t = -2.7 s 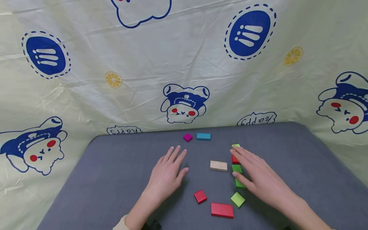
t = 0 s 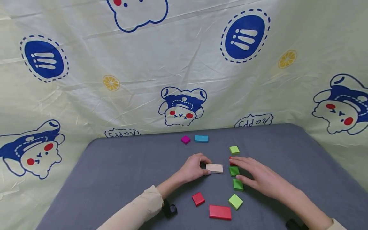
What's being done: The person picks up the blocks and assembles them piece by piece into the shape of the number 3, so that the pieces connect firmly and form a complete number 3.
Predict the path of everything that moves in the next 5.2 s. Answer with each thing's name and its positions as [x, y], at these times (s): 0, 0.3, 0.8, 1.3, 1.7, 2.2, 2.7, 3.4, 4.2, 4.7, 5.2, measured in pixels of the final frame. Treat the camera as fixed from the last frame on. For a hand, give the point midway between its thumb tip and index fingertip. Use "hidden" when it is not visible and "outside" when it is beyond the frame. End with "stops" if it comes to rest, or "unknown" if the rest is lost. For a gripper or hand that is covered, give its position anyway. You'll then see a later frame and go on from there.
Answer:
natural wood rectangular block: [214, 168] [211, 169] [201, 167] [197, 167] stops
green square block: [234, 171] [234, 171] [234, 171] [234, 171] [234, 171] [234, 172] [227, 169] [214, 168] [208, 167] stops
left hand: [217, 167] [214, 168] [204, 167] [200, 166] stops

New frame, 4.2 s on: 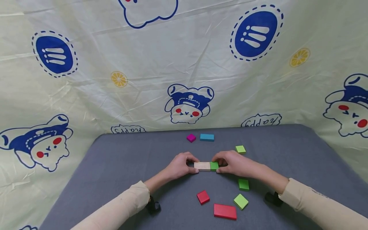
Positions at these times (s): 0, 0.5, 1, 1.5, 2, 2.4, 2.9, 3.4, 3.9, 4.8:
orange-red square block: [240, 161] [240, 161] [240, 161] [240, 161] [240, 161] [240, 161] [235, 160] [226, 158] [219, 156] [217, 157]
right hand: [220, 166] [219, 167] [221, 165] [234, 161] [245, 161] [244, 161] [239, 160] [231, 158] [224, 156] [223, 155]

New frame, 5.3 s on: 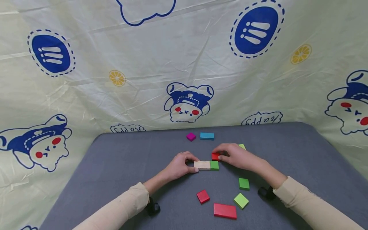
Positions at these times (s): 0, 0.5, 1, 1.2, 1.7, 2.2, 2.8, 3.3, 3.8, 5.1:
green square block: [244, 184] [244, 184] [244, 184] [244, 184] [244, 184] [244, 184] [244, 184] [244, 183] [243, 183] [223, 179]
right hand: [221, 155] [219, 155] [218, 156] [219, 156] [219, 156] [228, 159] [239, 172] [247, 181] [247, 183] [228, 178]

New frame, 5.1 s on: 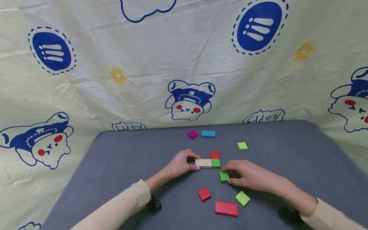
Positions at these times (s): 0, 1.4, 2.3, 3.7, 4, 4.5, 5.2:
green square block: [224, 177] [219, 175] [217, 171] stops
lime green square block: [243, 199] [243, 199] [243, 199] [243, 199] [243, 199] [242, 199] [231, 189]
right hand: [230, 176] [226, 175] [224, 172] [239, 188] [246, 196] [246, 199] [235, 191]

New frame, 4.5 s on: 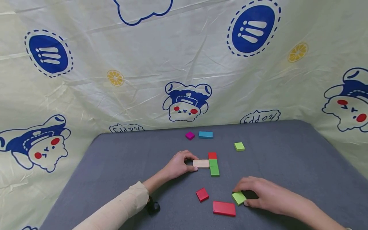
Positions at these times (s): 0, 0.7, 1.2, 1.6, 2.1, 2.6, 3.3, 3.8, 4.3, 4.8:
lime green square block: [239, 198] [228, 189] [220, 184] [218, 183] [215, 183] stops
right hand: [243, 198] [233, 190] [226, 185] [224, 183] [222, 184] [222, 184] [223, 183] [222, 181] stops

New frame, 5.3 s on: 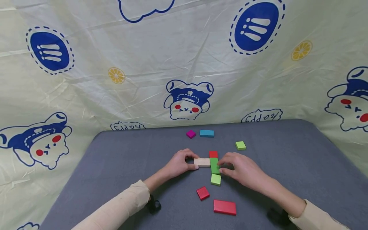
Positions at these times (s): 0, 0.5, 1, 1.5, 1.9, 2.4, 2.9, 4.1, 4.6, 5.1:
left hand: [205, 162] [205, 162] [205, 162] [206, 162] [205, 162] [215, 182] [224, 195] [225, 199] [225, 204] [223, 205]
right hand: [224, 168] [217, 165] stops

